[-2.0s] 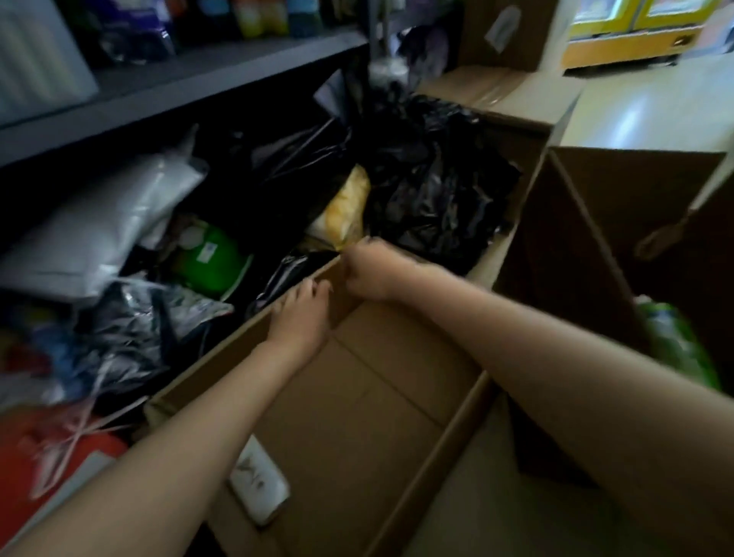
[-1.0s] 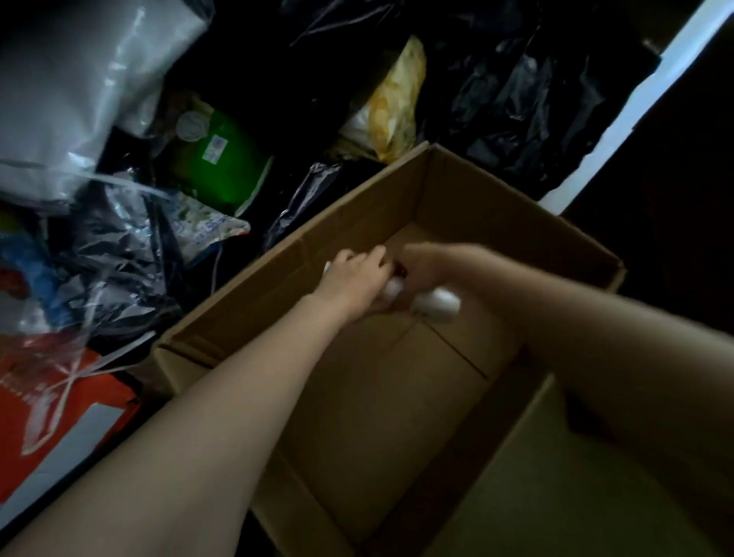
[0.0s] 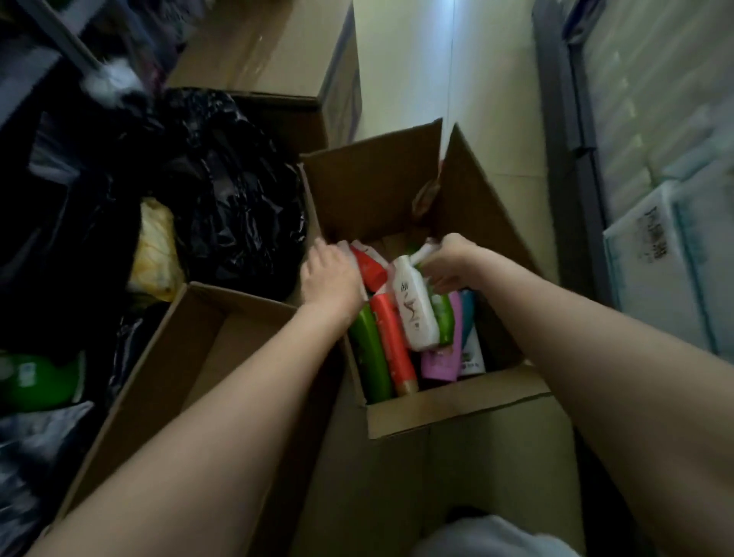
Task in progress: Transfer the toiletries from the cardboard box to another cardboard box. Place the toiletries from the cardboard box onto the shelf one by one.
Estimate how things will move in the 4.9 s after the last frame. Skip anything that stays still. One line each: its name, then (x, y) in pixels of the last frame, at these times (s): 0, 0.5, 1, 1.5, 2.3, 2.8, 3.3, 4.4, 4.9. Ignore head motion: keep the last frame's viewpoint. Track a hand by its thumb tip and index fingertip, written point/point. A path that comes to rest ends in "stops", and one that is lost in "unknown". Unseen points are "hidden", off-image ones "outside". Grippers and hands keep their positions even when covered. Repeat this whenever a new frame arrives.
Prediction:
white shampoo bottle with gold swirl: (414, 303) (414, 303) (414, 303) (414, 303) (414, 303) (414, 303) (414, 303) outside outside
white bottle with dark lettering: (347, 255) (216, 57) stops
open cardboard box with flaps: (413, 293) (424, 271) (409, 279) (416, 284) outside outside outside outside outside
left hand: (348, 280)/(325, 241) (378, 257)/(355, 224) (356, 264)/(341, 279) (346, 273)/(337, 281) outside outside outside outside outside
right hand: (424, 269)/(431, 268) (494, 238)/(511, 200) (457, 239)/(466, 239) (478, 232)/(488, 235) outside outside outside outside outside

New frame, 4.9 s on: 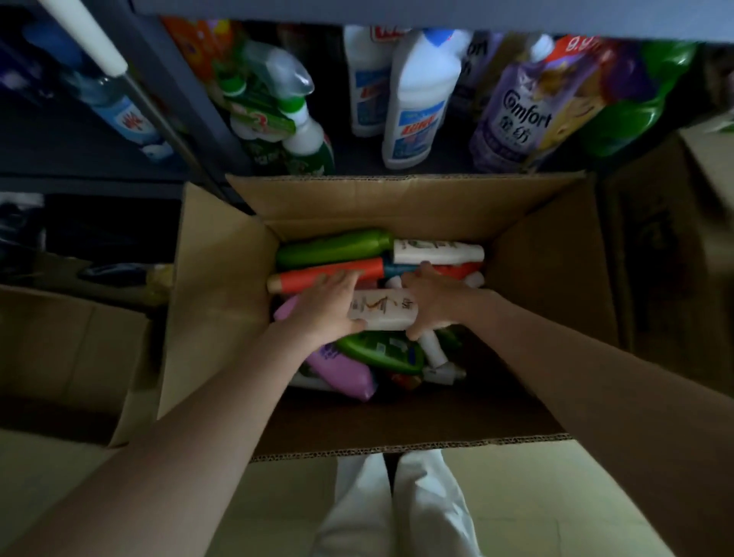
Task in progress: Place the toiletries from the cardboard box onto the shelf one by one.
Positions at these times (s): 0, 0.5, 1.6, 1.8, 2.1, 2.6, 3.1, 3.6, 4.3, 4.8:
white shampoo bottle with gold swirl: (378, 309) (446, 183) hidden hidden hidden hidden hidden hidden hidden hidden
left hand: (371, 320)/(363, 266) (425, 232)/(449, 185) unknown
right hand: (404, 340)/(397, 289) (505, 162)/(466, 74) unknown

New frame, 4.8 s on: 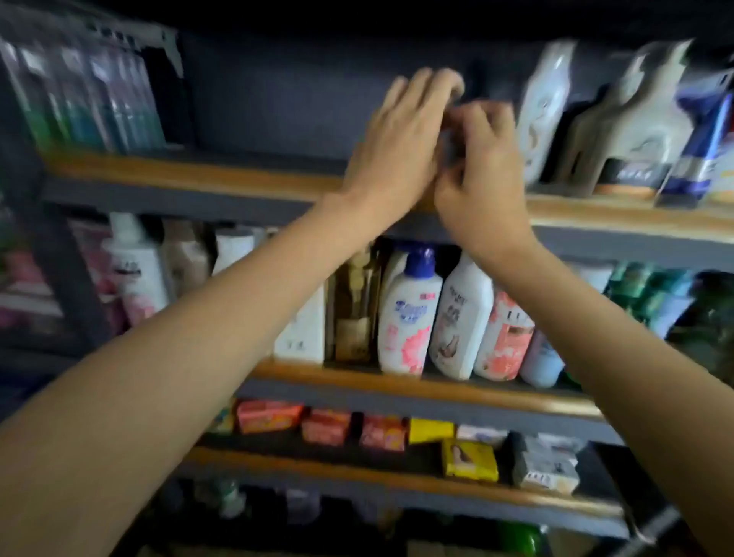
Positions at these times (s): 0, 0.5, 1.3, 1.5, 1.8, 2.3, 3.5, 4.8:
pale pink shampoo bottle: hidden outside outside (272, 555) (412, 322) (558, 48) (521, 139) hidden
left hand: (440, 126)/(452, 92) outside outside outside (381, 375)/(394, 364) (563, 107)/(537, 86) (515, 167)/(501, 168) outside
right hand: (452, 151)/(444, 117) outside outside (265, 549)/(285, 530) (382, 238)/(407, 218) (587, 69)/(591, 50) (531, 149)/(538, 144) outside

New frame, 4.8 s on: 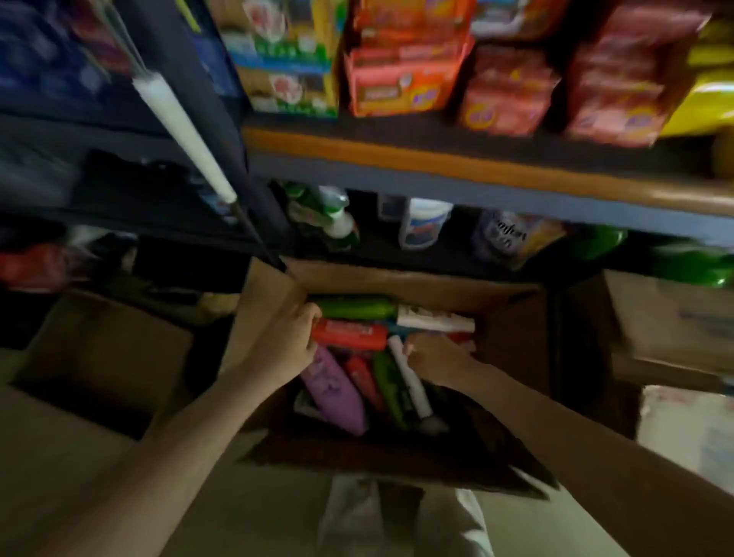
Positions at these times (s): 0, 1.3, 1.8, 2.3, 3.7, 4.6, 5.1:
green Rejoice shampoo bottle: (353, 307) (353, 307) (353, 307) (353, 307) (353, 307) (346, 311) (337, 319)

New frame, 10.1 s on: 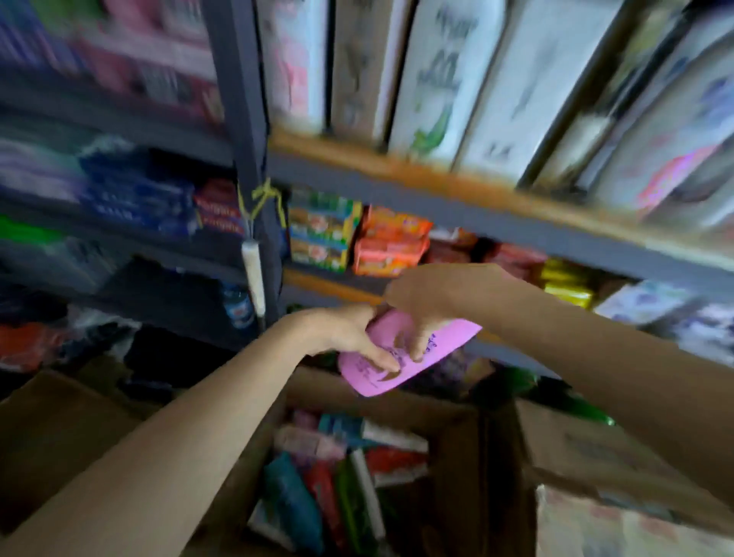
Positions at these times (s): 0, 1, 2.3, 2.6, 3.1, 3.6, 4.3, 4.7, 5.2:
bright pink Rejoice shampoo bottle: (404, 348) outside outside outside outside outside hidden hidden hidden
pale pink shampoo bottle: (310, 443) (310, 443) (310, 443) (310, 443) (310, 443) (310, 443) (310, 443) (308, 430) (433, 387)
left hand: (392, 374)/(401, 342) outside outside outside outside outside (307, 406)/(314, 405) (296, 443)/(304, 427) (417, 385)/(424, 356)
right hand: (406, 360)/(404, 328) outside outside outside outside outside (351, 436)/(355, 435) (328, 443)/(331, 433) (407, 345)/(430, 351)

